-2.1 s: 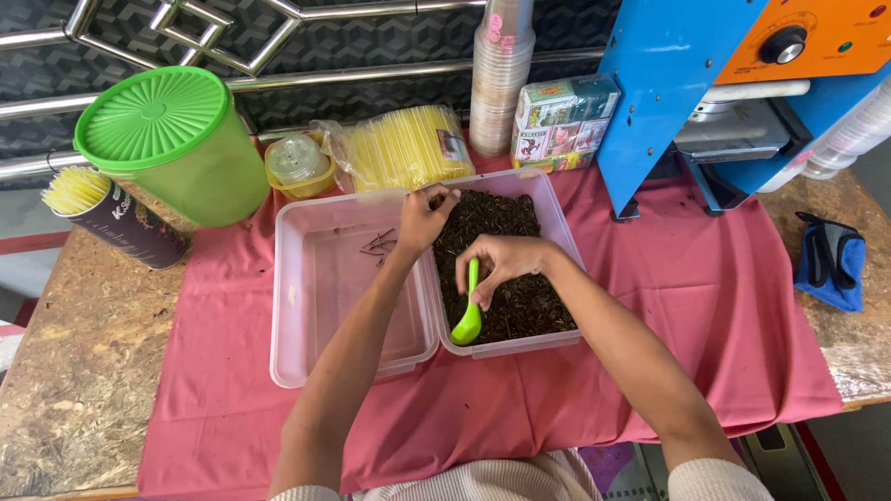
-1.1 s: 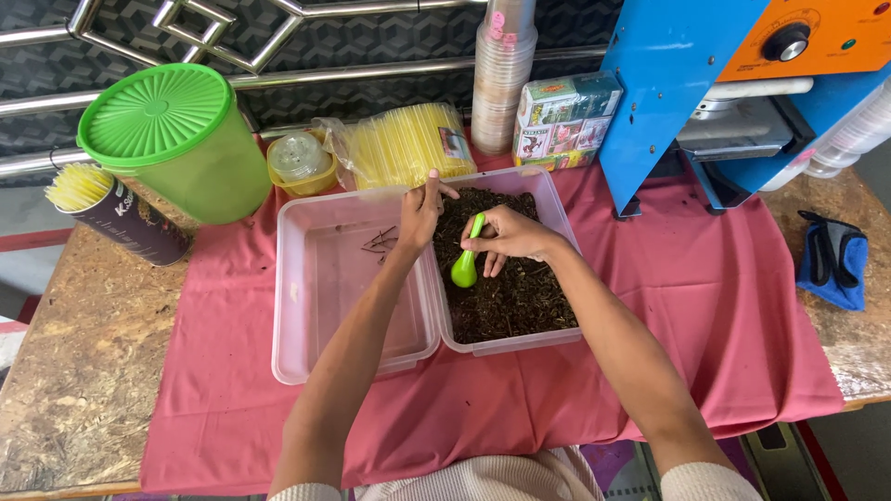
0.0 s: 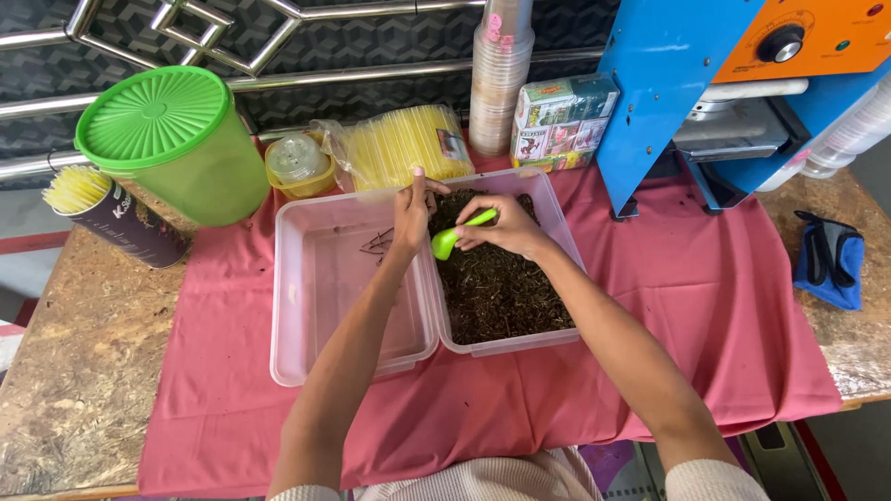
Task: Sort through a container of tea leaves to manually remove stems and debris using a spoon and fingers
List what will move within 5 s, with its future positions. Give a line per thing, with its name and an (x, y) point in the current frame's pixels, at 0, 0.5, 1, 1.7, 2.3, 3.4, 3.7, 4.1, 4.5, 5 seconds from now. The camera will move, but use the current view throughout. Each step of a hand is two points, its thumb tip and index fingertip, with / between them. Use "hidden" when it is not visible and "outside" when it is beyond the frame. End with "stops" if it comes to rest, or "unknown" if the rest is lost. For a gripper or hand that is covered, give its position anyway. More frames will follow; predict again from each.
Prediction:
green plastic spoon: (454, 235) (453, 237) (485, 206) (447, 178) (451, 190) (528, 200) (517, 162) (507, 172) (500, 182) (494, 181)
left hand: (417, 169)/(449, 191) (423, 172)/(450, 194) (418, 172)/(442, 184) (422, 170)/(429, 196) (431, 174)/(434, 199) (448, 186)/(453, 210) (450, 189)/(453, 209) (447, 191)/(454, 208) (448, 193)/(453, 203) (454, 195)/(456, 201)
right hand: (457, 235)/(453, 226) (450, 237)/(443, 236) (486, 198)/(484, 198) (445, 184)/(440, 171) (455, 192)/(445, 186) (524, 167)/(534, 176) (511, 169)/(519, 177) (504, 163)/(506, 166) (502, 168)/(514, 187) (497, 177)/(508, 200)

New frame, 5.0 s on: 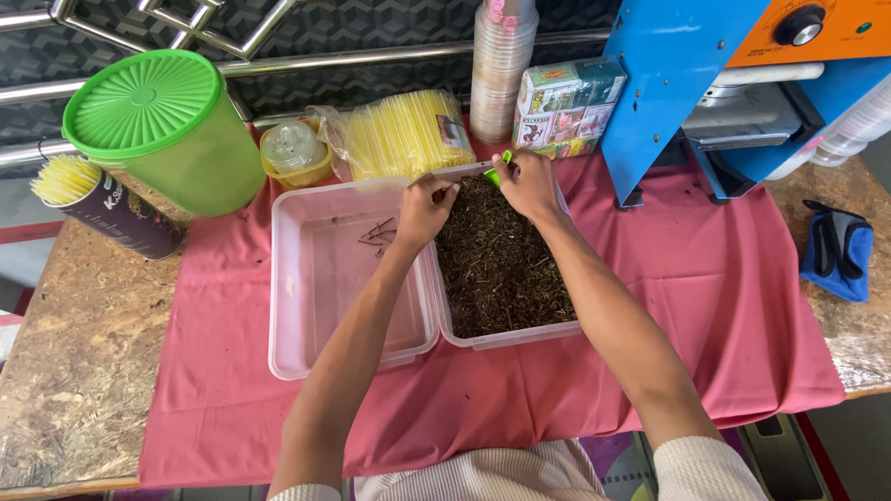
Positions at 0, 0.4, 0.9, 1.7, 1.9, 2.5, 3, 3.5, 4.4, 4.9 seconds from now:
green plastic spoon: (497, 170) (486, 172) (487, 172) (486, 168) (492, 160) (490, 153) (488, 160) (486, 163) (483, 167) (501, 166)
right hand: (500, 165)/(511, 189) (489, 166)/(497, 187) (486, 167)/(486, 182) (489, 159)/(487, 170) (502, 150)/(497, 162) (505, 140)/(500, 149) (501, 141)/(494, 148) (500, 142)/(494, 152) (499, 145)/(492, 156) (518, 137)/(513, 150)

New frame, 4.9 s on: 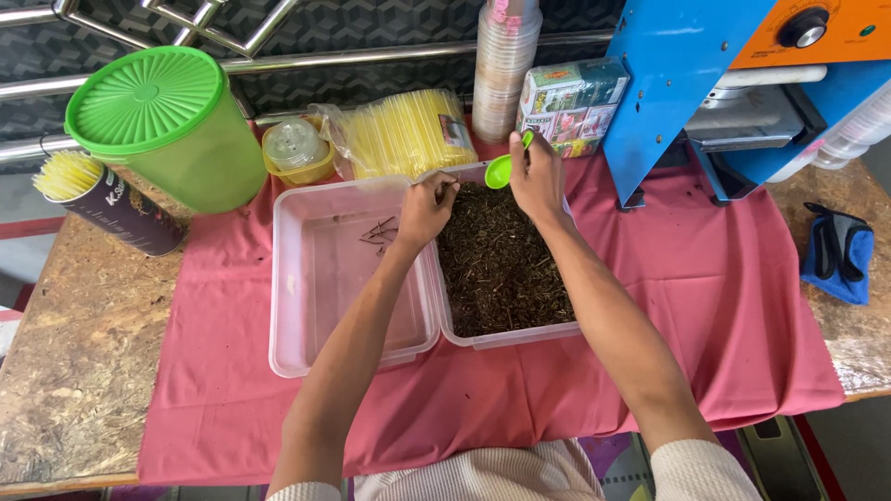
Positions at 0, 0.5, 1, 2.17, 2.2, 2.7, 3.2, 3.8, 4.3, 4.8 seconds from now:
green plastic spoon: (503, 167) (509, 202) (494, 200) (499, 209) (498, 209) (484, 195) (489, 184) (485, 190) (485, 190) (492, 181)
thin brown tea stem: hidden hidden hidden hidden hidden hidden (478, 206) (474, 208) (471, 201) (467, 189)
right hand: (520, 138)/(515, 151) (512, 148)/(520, 172) (496, 153)/(507, 181) (484, 157)/(505, 188) (482, 159)/(503, 188) (491, 148)/(494, 182) (494, 150)/(501, 169) (491, 148)/(495, 171) (490, 151)/(493, 175) (492, 150)/(503, 165)

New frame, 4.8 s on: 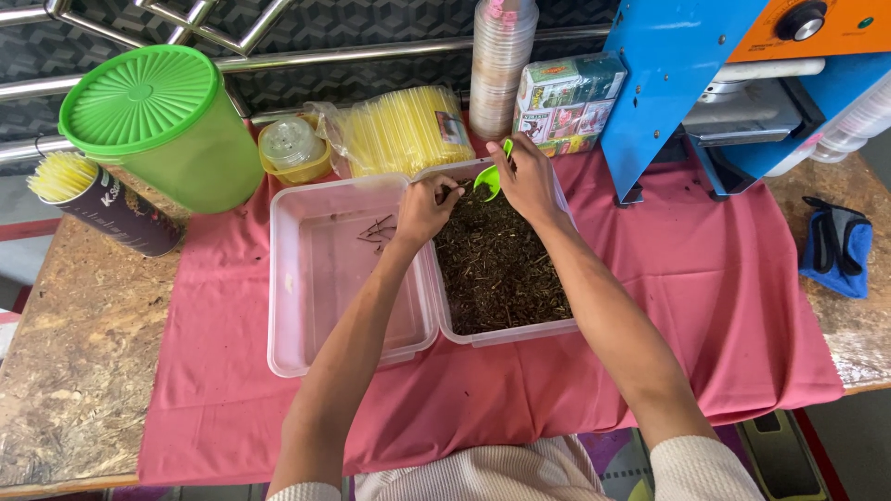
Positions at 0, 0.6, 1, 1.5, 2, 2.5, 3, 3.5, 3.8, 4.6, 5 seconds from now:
green plastic spoon: (490, 177) (493, 166) (490, 167) (485, 169) (484, 170) (483, 171) (486, 169) (487, 171) (506, 168) (528, 194) (522, 196)
thin brown tea stem: (465, 185) (457, 182) (458, 181) (457, 184) hidden hidden hidden hidden (391, 254) (381, 236) (376, 227)
left hand: (460, 193)/(459, 188) (456, 182)/(456, 182) (457, 185)/(459, 181) (452, 187)/(457, 180) (449, 181)/(447, 170) (450, 177)/(446, 169) (431, 172)/(426, 162) (385, 252)/(388, 247) (388, 262)/(393, 256) (453, 195)/(464, 183) (469, 190)/(469, 182)
right hand: (490, 145)/(501, 161) (494, 141)/(496, 152) (508, 134)/(501, 150) (501, 137)/(494, 154) (501, 137)/(493, 158) (499, 137)/(491, 159) (501, 135)/(494, 158) (501, 136)/(492, 160) (511, 128)/(514, 146) (508, 182)/(518, 183) (499, 166)/(511, 182)

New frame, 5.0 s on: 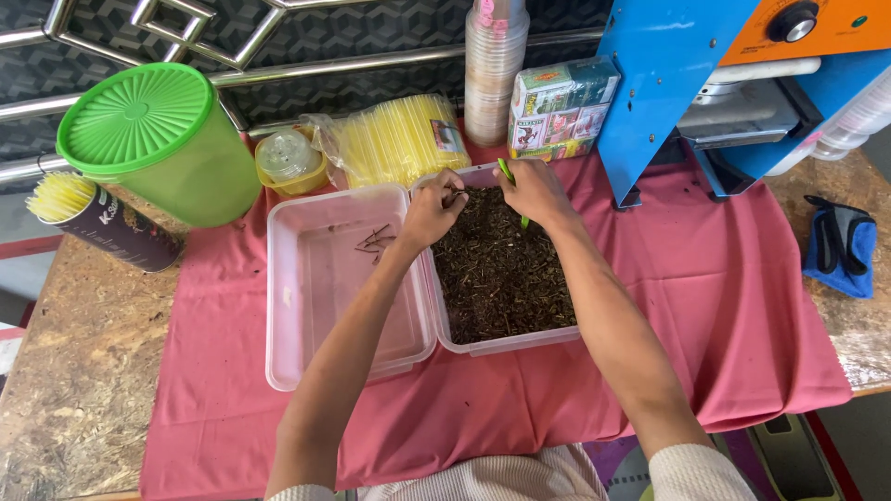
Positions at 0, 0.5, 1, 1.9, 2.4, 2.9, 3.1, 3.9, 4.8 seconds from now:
green plastic spoon: (518, 202) (493, 174) (515, 187) (515, 197) (515, 181) (505, 174) (494, 178) stops
right hand: (494, 173)/(506, 188) (484, 151)/(491, 160) (504, 144)/(518, 139) (511, 142)/(522, 164) (519, 140)/(528, 157) (514, 142)/(514, 155) (504, 144)/(500, 155) stops

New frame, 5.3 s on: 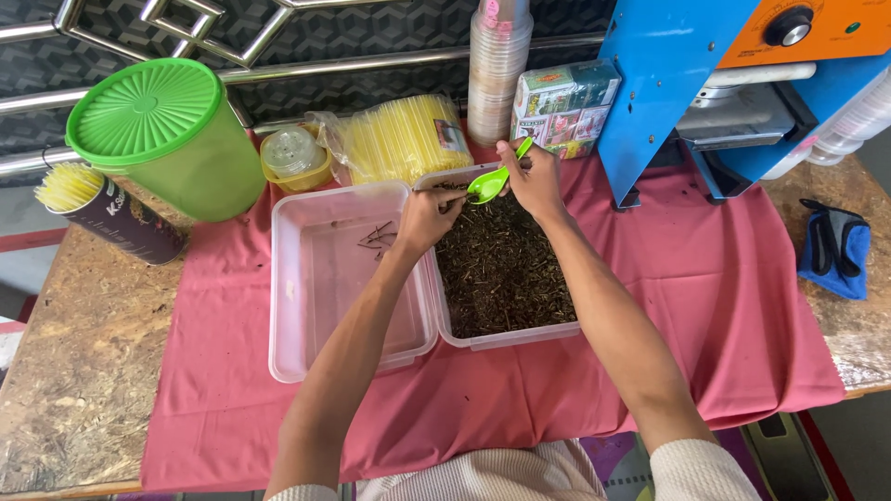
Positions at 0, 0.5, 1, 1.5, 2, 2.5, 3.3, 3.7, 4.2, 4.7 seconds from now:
green plastic spoon: (491, 181) (495, 188) (494, 215) (480, 217) (486, 205) (493, 194) (479, 197) (478, 197) (478, 197) (487, 184)
left hand: (458, 203)/(469, 194) (457, 200)/(460, 193) (453, 195)/(453, 191) (451, 184)/(447, 181) (453, 185)/(447, 192) (457, 193)/(457, 189) (460, 196)/(465, 186) (458, 197)/(467, 187) (460, 194)/(463, 189) (454, 191)/(454, 189)
right hand: (500, 145)/(498, 154) (488, 153)/(490, 151) (482, 161)/(481, 177) (473, 169)/(478, 185) (484, 161)/(489, 174) (497, 150)/(495, 166) (480, 160)/(480, 173) (479, 160)/(480, 175) (481, 157)/(481, 175) (469, 167)/(474, 174)

